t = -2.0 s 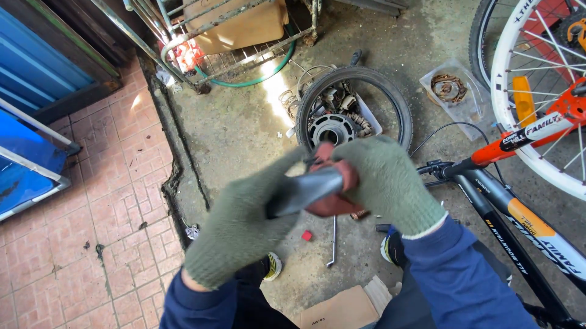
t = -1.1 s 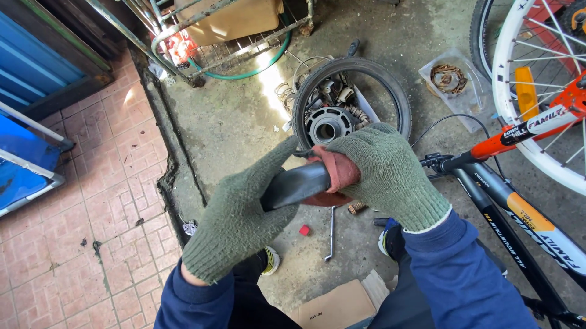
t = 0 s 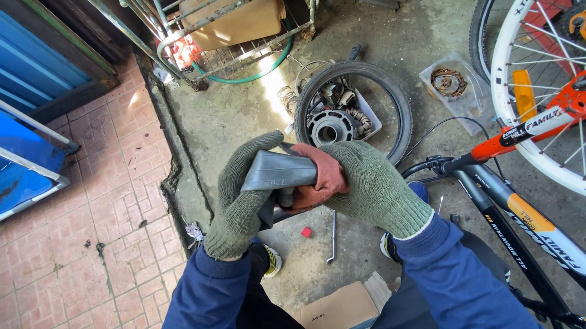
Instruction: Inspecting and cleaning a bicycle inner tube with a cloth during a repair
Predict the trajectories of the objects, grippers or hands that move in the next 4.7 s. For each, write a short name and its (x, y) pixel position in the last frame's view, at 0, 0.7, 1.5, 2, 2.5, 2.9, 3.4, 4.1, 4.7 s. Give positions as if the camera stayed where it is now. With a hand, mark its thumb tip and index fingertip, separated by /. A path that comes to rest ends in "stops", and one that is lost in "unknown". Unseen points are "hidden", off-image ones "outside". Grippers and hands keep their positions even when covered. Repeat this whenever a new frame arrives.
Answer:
dark gray bicycle inner tube: (282, 171) (278, 168) (294, 165) (303, 177) (308, 177) (297, 154) (317, 202) (311, 186) (312, 198)
red cloth rag: (320, 179) (322, 186) (352, 168) (345, 173) (341, 159) (370, 140) (349, 155) (351, 156) (335, 174)
left hand: (265, 178)/(268, 132) (261, 179)/(262, 144) (270, 191)/(277, 138) (313, 197)/(314, 167) (306, 198)/(312, 190) (267, 185)/(277, 174) (316, 238)/(324, 162) (313, 217)/(316, 155) (324, 218)/(322, 167)
right hand: (322, 204)/(320, 155) (328, 190)/(319, 158) (347, 181)/(344, 144) (341, 174)/(340, 145) (346, 171)/(343, 143) (373, 138)/(378, 113) (347, 171)/(355, 143) (365, 175)/(355, 137) (347, 189)/(332, 147)

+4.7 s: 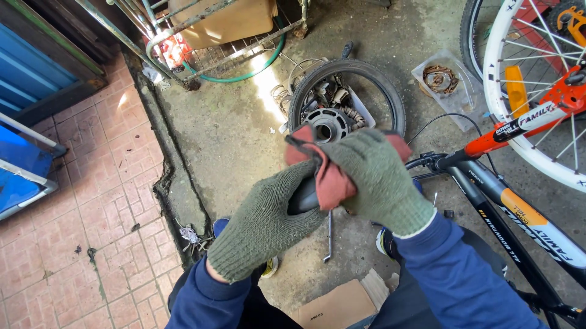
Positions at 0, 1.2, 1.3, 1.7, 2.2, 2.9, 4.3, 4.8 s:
dark gray bicycle inner tube: (305, 198) (300, 222) (303, 218) (309, 234) (313, 226) (307, 224) (299, 220) (312, 236)
red cloth rag: (328, 174) (334, 200) (357, 203) (333, 223) (354, 244) (356, 245) (342, 238) (330, 235)
left hand: (318, 218)/(315, 166) (301, 245)/(309, 202) (286, 249)/(295, 207) (320, 245)/(315, 214) (307, 251)/(304, 223) (303, 244)/(305, 217) (297, 238)/(302, 212) (315, 244)/(316, 215)
right hand: (340, 188)/(324, 147) (354, 215)/(345, 181) (367, 202)/(362, 176) (325, 238)/(330, 201) (352, 227)/(353, 191) (360, 226)/(343, 197) (339, 225)/(329, 199) (320, 247)/(327, 228)

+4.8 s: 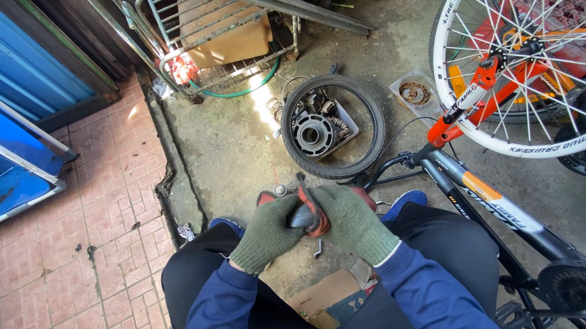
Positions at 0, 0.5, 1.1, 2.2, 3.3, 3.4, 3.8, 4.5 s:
dark gray bicycle inner tube: (301, 218) (282, 204) (299, 216) (316, 229) (302, 228) (302, 227) (316, 236) (312, 241)
red cloth rag: (317, 215) (338, 207) (317, 213) (331, 218) (361, 211) (367, 203) (330, 219) (323, 225)
left hand: (304, 227)/(306, 201) (266, 217)/(271, 195) (301, 231)/(303, 199) (316, 234)/(318, 218) (265, 259)/(274, 218) (263, 254)/(268, 216) (321, 244)/(324, 216) (311, 250)/(315, 228)
right hand: (308, 224)/(314, 210) (341, 210)/(331, 184) (307, 234)/(303, 186) (332, 235)/(327, 203) (368, 224)/(359, 196) (373, 215)/(369, 196) (335, 235)/(333, 210) (323, 247)/(322, 212)

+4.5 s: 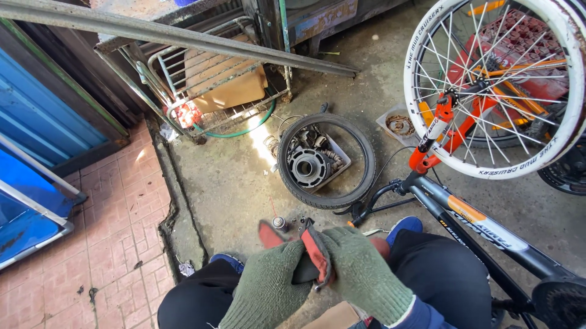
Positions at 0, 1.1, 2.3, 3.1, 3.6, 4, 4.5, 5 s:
dark gray bicycle inner tube: (305, 270) (295, 276) (298, 231) (288, 188) (297, 204) (303, 175) (312, 170) (309, 172)
red cloth rag: (316, 253) (324, 256) (330, 228) (319, 196) (322, 201) (366, 190) (335, 184) (328, 185)
left hand: (304, 278)/(307, 257) (290, 286)/(301, 263) (298, 254)/(295, 217) (278, 197)/(279, 179) (296, 211)/(308, 183) (279, 185)/(288, 176) (299, 181)/(309, 176) (314, 181)/(310, 166)
right hand: (316, 276)/(314, 240) (329, 272)/(326, 247) (323, 244)/(324, 209) (336, 200)/(339, 188) (332, 205)/(329, 184) (369, 181)/(358, 176) (365, 165)/(361, 173) (330, 190)/(331, 171)

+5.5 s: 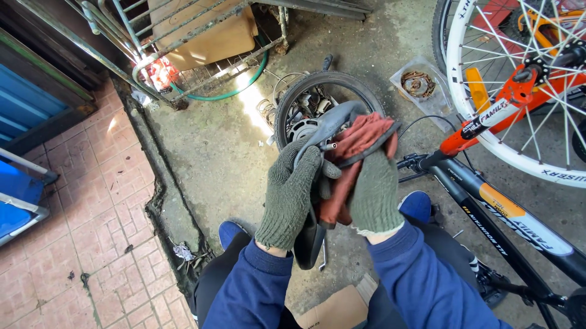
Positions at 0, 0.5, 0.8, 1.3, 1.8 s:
dark gray bicycle inner tube: (325, 130) (311, 151) (314, 144) (327, 131) (325, 132)
red cloth rag: (357, 151) (337, 149) (344, 160) (339, 160) (326, 196)
left hand: (317, 150)/(323, 142) (316, 156)/(313, 139) (312, 160)/(315, 139) (318, 169)/(307, 139) (303, 160)/(308, 136)
right hand: (333, 159)/(351, 126) (324, 163)/(337, 140) (353, 150)/(348, 132) (327, 172)/(331, 150) (340, 169)/(330, 152)

